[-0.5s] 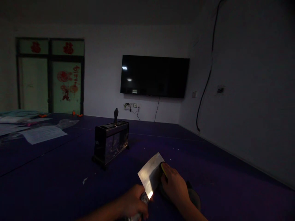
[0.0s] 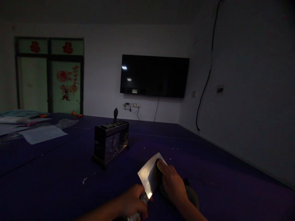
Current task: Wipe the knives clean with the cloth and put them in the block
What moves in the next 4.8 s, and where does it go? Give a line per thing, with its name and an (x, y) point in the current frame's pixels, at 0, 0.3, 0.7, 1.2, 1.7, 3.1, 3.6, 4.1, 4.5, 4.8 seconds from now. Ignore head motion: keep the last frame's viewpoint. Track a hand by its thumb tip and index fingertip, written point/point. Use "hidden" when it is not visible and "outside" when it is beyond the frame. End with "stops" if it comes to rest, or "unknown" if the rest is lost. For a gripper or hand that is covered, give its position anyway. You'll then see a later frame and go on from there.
yellow and black sponge: (159, 166) (163, 165) (163, 169) (160, 163) (163, 165) (164, 165) (162, 162) (165, 165) stops
left hand: (146, 219)/(151, 203) (146, 220)/(152, 202) (146, 218)/(151, 200) outside/(152, 205) outside/(152, 203) outside/(152, 206) outside/(154, 208) outside/(152, 205) (146, 220)/(151, 200) (147, 216)/(151, 196)
right hand: (166, 176)/(157, 163) (167, 175)/(161, 161) (167, 176)/(160, 166) (165, 173)/(157, 161) (164, 171)/(161, 162) (166, 173)/(162, 160) (168, 175)/(160, 159) (170, 173)/(165, 161) stops

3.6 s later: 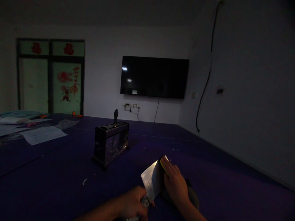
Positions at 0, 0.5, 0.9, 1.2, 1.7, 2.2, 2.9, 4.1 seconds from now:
steel cleaver: (151, 185) (149, 182) (148, 180) (147, 179) (148, 180) (150, 182) stops
yellow and black sponge: (163, 163) (166, 166) (164, 166) (164, 166) (160, 167) (158, 165) (160, 169) (161, 166)
left hand: outside/(154, 209) outside/(152, 206) outside/(152, 201) (148, 217)/(152, 197) (148, 217)/(152, 198) outside/(152, 204) outside/(152, 204) outside/(152, 204)
right hand: (168, 176)/(160, 160) (170, 174)/(165, 162) (169, 175)/(164, 162) (169, 176)/(163, 162) (167, 180)/(156, 166) (164, 176)/(154, 164) (166, 179)/(157, 168) (165, 176)/(158, 164)

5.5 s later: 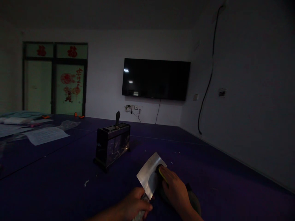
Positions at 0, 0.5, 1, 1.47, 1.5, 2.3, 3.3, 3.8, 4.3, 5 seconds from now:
steel cleaver: (148, 182) (137, 167) (137, 166) (148, 167) (148, 167) (144, 173) (143, 173) stops
yellow and black sponge: (161, 172) (161, 174) (161, 177) (163, 176) (164, 176) (163, 176) (154, 179) (152, 184) (153, 182) (152, 185)
left hand: (152, 209)/(152, 202) (143, 191)/(144, 187) (143, 184)/(141, 184) (144, 187)/(138, 171) (144, 187)/(139, 172) (144, 192)/(143, 186) (140, 185)/(140, 186) (139, 185)/(139, 183) (139, 186)/(139, 185) (139, 185)/(139, 186)
right hand: (167, 183)/(158, 170) (166, 183)/(157, 171) (167, 185)/(160, 167) (167, 182)/(168, 161) (167, 182)/(167, 162) (167, 182)/(164, 162) (162, 187)/(148, 177) (160, 192)/(146, 184) (159, 190)/(147, 181) (160, 194)/(146, 184)

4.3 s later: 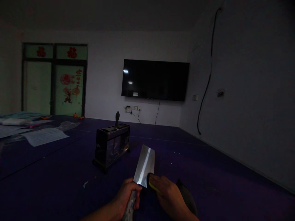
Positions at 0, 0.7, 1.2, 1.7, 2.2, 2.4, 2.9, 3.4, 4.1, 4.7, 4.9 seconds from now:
yellow and black sponge: (153, 182) (152, 186) (153, 186) (156, 180) (153, 187) (153, 186) (157, 177) (154, 181) (153, 187) (154, 184) (154, 183)
right hand: (159, 191)/(146, 182) (160, 194)/(146, 185) (160, 195)/(146, 184) (163, 189)/(150, 177) (161, 196)/(146, 186) (160, 194)/(146, 186) (164, 187)/(152, 174) (163, 192)/(149, 179) (161, 196)/(147, 188) (162, 194)/(148, 182) (162, 194)/(148, 181)

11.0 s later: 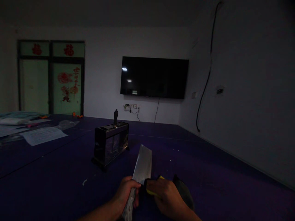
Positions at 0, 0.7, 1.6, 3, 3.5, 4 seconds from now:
yellow and black sponge: (152, 187) (153, 178) (154, 177) (153, 179) stops
right hand: (157, 196)/(147, 196) (161, 189)/(147, 177) (161, 187)/(149, 174) (161, 190)/(148, 177) (161, 189)/(148, 179) (160, 189)/(148, 180)

